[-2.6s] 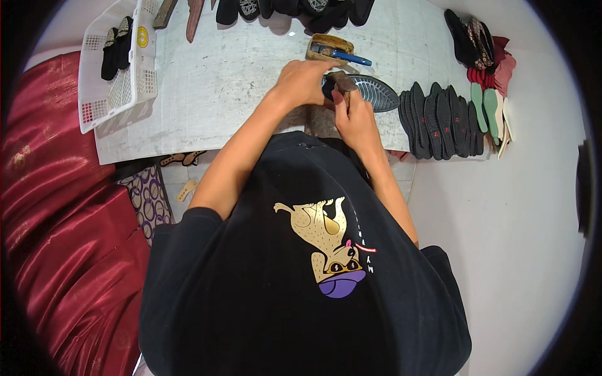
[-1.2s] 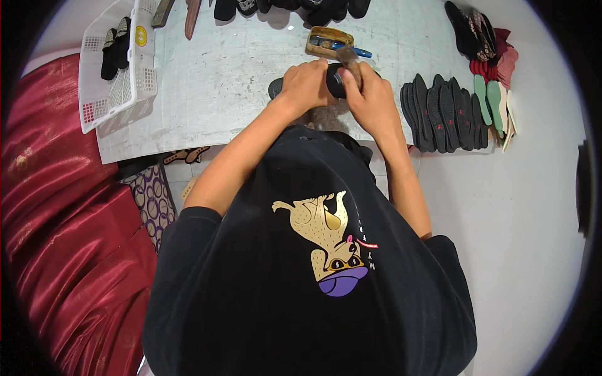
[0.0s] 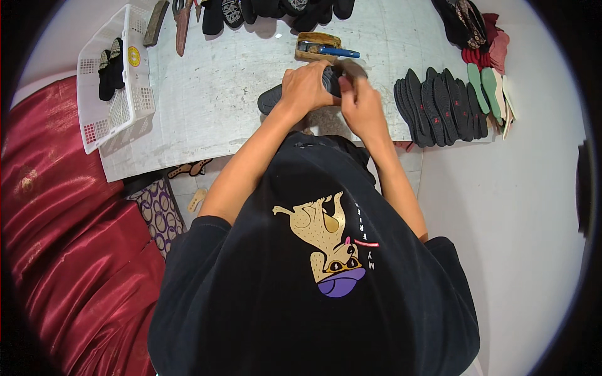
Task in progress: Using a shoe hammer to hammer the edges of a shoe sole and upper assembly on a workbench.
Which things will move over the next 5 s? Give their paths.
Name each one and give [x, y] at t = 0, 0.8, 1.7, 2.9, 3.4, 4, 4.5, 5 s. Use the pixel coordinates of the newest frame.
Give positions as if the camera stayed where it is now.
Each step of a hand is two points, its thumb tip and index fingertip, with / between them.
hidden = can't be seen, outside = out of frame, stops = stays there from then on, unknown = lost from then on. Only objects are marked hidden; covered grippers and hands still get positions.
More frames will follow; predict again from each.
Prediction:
shoe hammer with wooden handle: [353, 77] [350, 63] [366, 82] [368, 102] [365, 94] [357, 89] [358, 95] [350, 110]
left hand: [337, 91]/[328, 68] [344, 92]/[334, 60] [338, 96]/[329, 62] [331, 103]/[326, 63] [327, 103]/[316, 64] [329, 105]/[331, 62] [332, 104]/[348, 70] [327, 104]/[345, 68]
right hand: [339, 79]/[346, 83] [345, 71]/[349, 79] [358, 85]/[360, 86] [355, 103]/[357, 98] [358, 93]/[361, 89] [348, 93]/[355, 101] [348, 108]/[347, 109] [341, 117]/[344, 117]

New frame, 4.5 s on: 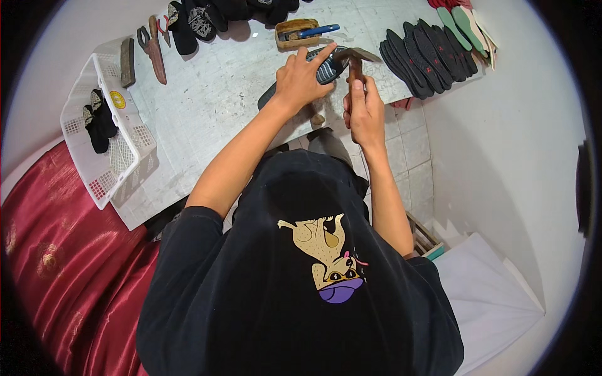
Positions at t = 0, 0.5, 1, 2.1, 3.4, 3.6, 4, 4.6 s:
black shoe with ribbed sole: [304, 77] [306, 78] [309, 74] [314, 76] [322, 67] stops
shoe hammer with wooden handle: [356, 68] [352, 84] [351, 77] [357, 87] [356, 85] [350, 88] [353, 89] [332, 94]
left hand: [330, 84]/[337, 47] [326, 85]/[333, 46] [325, 88]/[329, 44] [339, 57]/[349, 45] [334, 54]/[323, 55] [336, 53]/[325, 57] [336, 52]/[331, 58] [341, 56]/[332, 57]
right hand: [351, 82]/[349, 83] [346, 93]/[348, 92] [345, 87]/[349, 89] [351, 99]/[354, 100] [346, 94]/[349, 94] [342, 100]/[347, 98] [346, 100]/[349, 98] [330, 109]/[338, 106]

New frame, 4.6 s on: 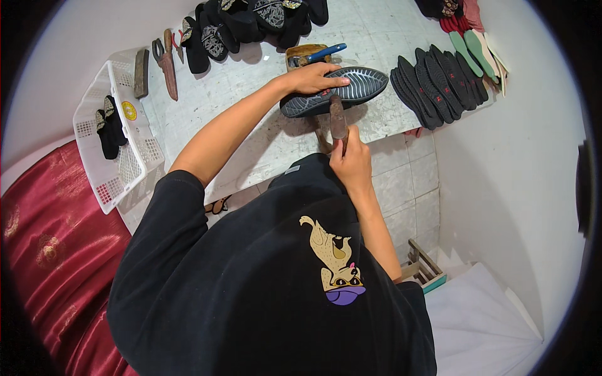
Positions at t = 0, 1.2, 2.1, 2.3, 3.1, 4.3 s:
black shoe with ribbed sole: [334, 92] [344, 94] [344, 90] [349, 90] stops
shoe hammer with wooden handle: [339, 123] [322, 133] [332, 119] [337, 117] [330, 108] [334, 102]
left hand: [350, 83]/[342, 84] [347, 91]/[332, 97] [315, 65]/[318, 77] [312, 98]/[315, 80] [320, 107]/[315, 79] [327, 105]/[326, 76]
right hand: [335, 138]/[344, 136] [322, 147]/[329, 140] [328, 133]/[338, 134] [330, 131]/[339, 134] [326, 122]/[337, 125] [329, 117]/[338, 117]

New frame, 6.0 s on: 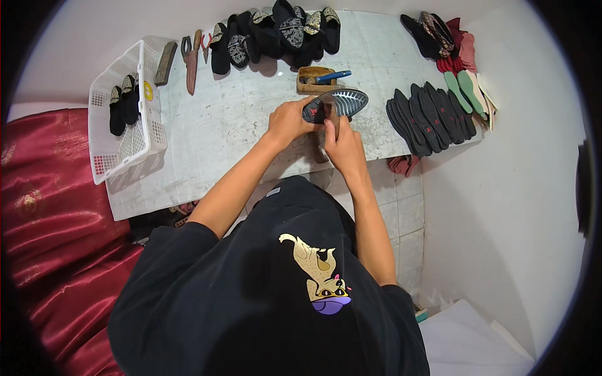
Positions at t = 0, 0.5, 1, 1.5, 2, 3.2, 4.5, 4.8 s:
black shoe with ribbed sole: [327, 106] [321, 106] [320, 107] [317, 106] [315, 112] [320, 109] [335, 106] [336, 106]
shoe hammer with wooden handle: [332, 110] [332, 107] [334, 110] [340, 103] [351, 102] [347, 108] [347, 117] [345, 110]
left hand: [321, 129]/[315, 100] [321, 121]/[317, 95] [323, 120]/[321, 89] [336, 113]/[332, 93] [340, 116]/[340, 87] [333, 126]/[332, 86] [333, 127]/[328, 90] [321, 129]/[314, 99]
right hand: [327, 120]/[336, 126] [324, 118]/[335, 125] [328, 120]/[336, 126] [337, 112]/[345, 119] [346, 109]/[351, 116] [342, 116]/[348, 122] [342, 128]/[346, 128] [339, 122]/[346, 127]

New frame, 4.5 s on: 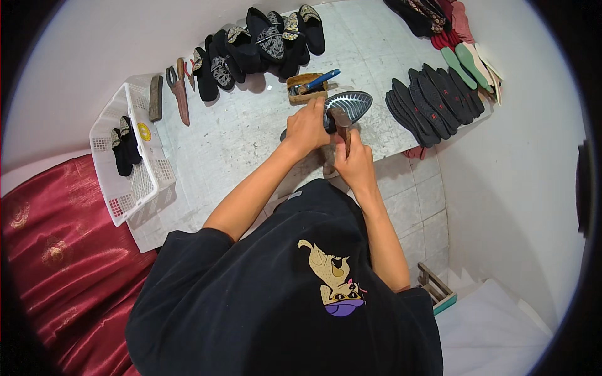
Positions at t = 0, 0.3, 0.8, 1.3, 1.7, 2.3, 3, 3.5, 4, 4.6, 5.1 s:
black shoe with ribbed sole: [329, 114] [331, 113] [339, 113] [345, 113] [351, 114] [337, 116] [347, 113] [358, 111] [355, 111] [331, 118] [329, 120]
shoe hammer with wooden handle: [342, 126] [339, 120] [335, 126] [334, 126] [332, 128] [337, 126] [329, 137] [338, 138] [354, 134] [344, 136] [357, 133]
left hand: [331, 136]/[320, 98] [320, 140]/[307, 110] [324, 140]/[313, 108] [327, 138]/[322, 110] [329, 141]/[326, 112] [313, 145]/[306, 119] [320, 140]/[316, 112] [331, 135]/[331, 104] [339, 135]/[330, 104] [316, 145]/[306, 112] [334, 135]/[334, 97]
right hand: [339, 139]/[343, 137] [334, 134]/[343, 137] [333, 143]/[340, 144] [330, 139]/[339, 142] [330, 141]/[336, 141] [332, 139]/[338, 140] [324, 147]/[331, 150] [330, 151]/[336, 148] [347, 148]/[351, 147] [338, 148]/[347, 150] [352, 146]/[357, 150]

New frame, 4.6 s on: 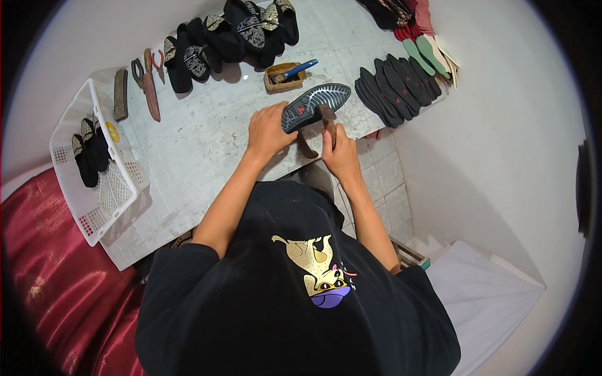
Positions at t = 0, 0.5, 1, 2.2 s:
black shoe with ribbed sole: [313, 105] [309, 107] [307, 109] [301, 112]
shoe hammer with wooden handle: [328, 121] [342, 118] [355, 117] [334, 77]
left hand: [298, 131]/[288, 100] [313, 121]/[315, 85] [321, 118]/[310, 88] [328, 112]/[311, 104]
right hand: [324, 133]/[331, 134] [338, 130]/[342, 133] [352, 128]/[351, 122] [342, 90]/[345, 93]

